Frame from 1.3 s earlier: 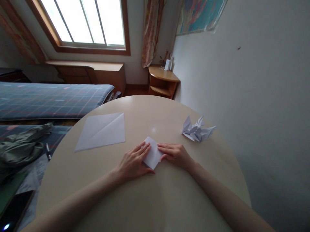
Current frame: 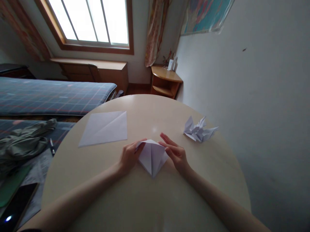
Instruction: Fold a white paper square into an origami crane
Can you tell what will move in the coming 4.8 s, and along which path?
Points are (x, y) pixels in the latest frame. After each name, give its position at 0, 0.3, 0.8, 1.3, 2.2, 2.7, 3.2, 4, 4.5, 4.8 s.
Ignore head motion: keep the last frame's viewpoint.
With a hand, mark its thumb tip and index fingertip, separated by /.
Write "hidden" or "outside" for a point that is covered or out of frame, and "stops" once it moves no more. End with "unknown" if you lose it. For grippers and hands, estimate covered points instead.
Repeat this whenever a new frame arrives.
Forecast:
partly folded white origami paper: (153, 157) (150, 159) (150, 162) (154, 162) (156, 162) (155, 162) (155, 166) (155, 163) (154, 161) (155, 163)
left hand: (142, 144)/(147, 140) (144, 144)/(146, 142) (146, 148)/(148, 147) (146, 148)/(150, 146) (148, 152)/(152, 142) (148, 151)/(152, 143) (154, 164)/(150, 145) (157, 157)/(153, 146) (152, 148)/(153, 151) (150, 149)/(152, 154)
right hand: (164, 149)/(160, 142) (160, 153)/(155, 143) (151, 158)/(151, 144) (156, 150)/(153, 151) (160, 149)/(156, 150) (160, 150)/(158, 154) (157, 154)/(156, 158) (159, 151)/(155, 149) (160, 150)/(156, 149) (162, 149)/(158, 147)

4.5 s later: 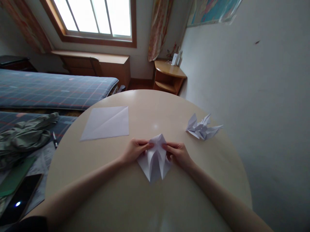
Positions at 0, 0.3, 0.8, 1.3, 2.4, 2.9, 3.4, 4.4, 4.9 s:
left hand: (154, 145)/(155, 148) (152, 145)/(153, 150) (149, 144)/(152, 142) (154, 146)/(153, 142) (150, 148)/(154, 147) (153, 153)/(157, 145) (154, 156)/(157, 148) (160, 164)/(159, 146) (160, 173)/(159, 145)
right hand: (162, 146)/(158, 145) (164, 145)/(160, 143) (167, 148)/(160, 144) (164, 150)/(160, 145) (163, 146)/(159, 145) (161, 150)/(156, 144) (162, 156)/(157, 142) (167, 150)/(158, 143) (167, 150)/(157, 144)

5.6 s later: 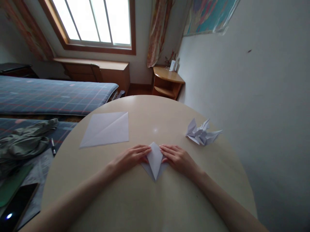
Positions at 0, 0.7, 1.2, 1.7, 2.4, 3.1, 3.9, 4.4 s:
partly folded white origami paper: (155, 160) (155, 162) (154, 163) (154, 160) (154, 160) (156, 156) (152, 153) (153, 151)
left hand: (148, 159)/(154, 151) (147, 157)/(151, 154) (147, 153)/(146, 153) (145, 151)/(145, 151) (149, 161)/(155, 156) (149, 159)/(154, 152) (146, 159)/(153, 153) (151, 162)/(154, 158)
right hand: (163, 159)/(158, 152) (163, 158)/(159, 154) (163, 154)/(164, 156) (164, 154)/(159, 150) (158, 167)/(153, 149) (164, 158)/(158, 152) (161, 160)/(154, 154) (160, 162)/(155, 156)

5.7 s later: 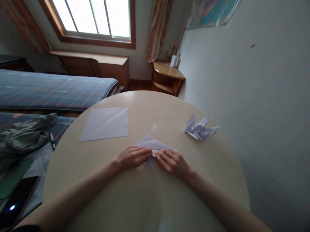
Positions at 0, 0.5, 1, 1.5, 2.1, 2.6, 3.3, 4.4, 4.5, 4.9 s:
left hand: (149, 156)/(152, 154) (150, 156)/(151, 157) (151, 153)/(152, 154) stops
right hand: (158, 157)/(156, 154) (159, 156)/(156, 157) (158, 150)/(159, 153) (158, 150)/(160, 153) (158, 150)/(159, 153) (156, 154)/(159, 155) (158, 151)/(159, 153) stops

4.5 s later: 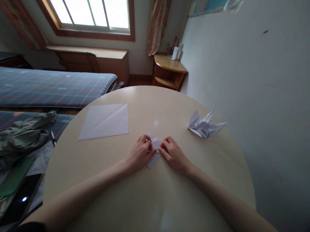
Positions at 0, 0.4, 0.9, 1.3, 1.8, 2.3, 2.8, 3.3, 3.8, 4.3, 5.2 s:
partly folded white origami paper: (155, 150) (155, 150) (154, 150) (155, 147) (155, 142) (155, 147) (155, 149) (157, 147) (157, 147) (158, 146) (161, 147)
left hand: (155, 150)/(152, 151) (153, 150)/(151, 146) (149, 151)/(148, 148) (148, 149)/(153, 152) (148, 152)/(156, 151) (150, 149)/(150, 146) (149, 151)/(153, 150) (152, 160)/(157, 149) (151, 157)/(157, 149) (152, 155)/(158, 151) (155, 154)/(155, 155)
right hand: (159, 148)/(160, 150) (161, 149)/(160, 147) (167, 150)/(164, 143) (168, 150)/(161, 143) (164, 157)/(157, 151) (163, 165)/(157, 168) (163, 158)/(158, 156) (164, 158)/(156, 156) (162, 157)/(155, 155) (160, 153)/(157, 156) (161, 148)/(165, 149)

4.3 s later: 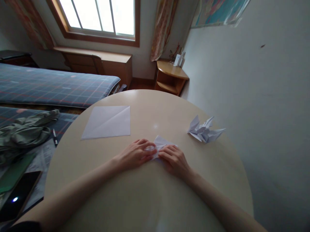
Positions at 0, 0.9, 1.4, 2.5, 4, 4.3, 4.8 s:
right hand: (161, 156)/(157, 158) (162, 151)/(165, 152) (160, 151)/(164, 153) (161, 149)/(163, 152) (165, 148)/(168, 147) (165, 149)/(168, 148) (169, 148)/(169, 147)

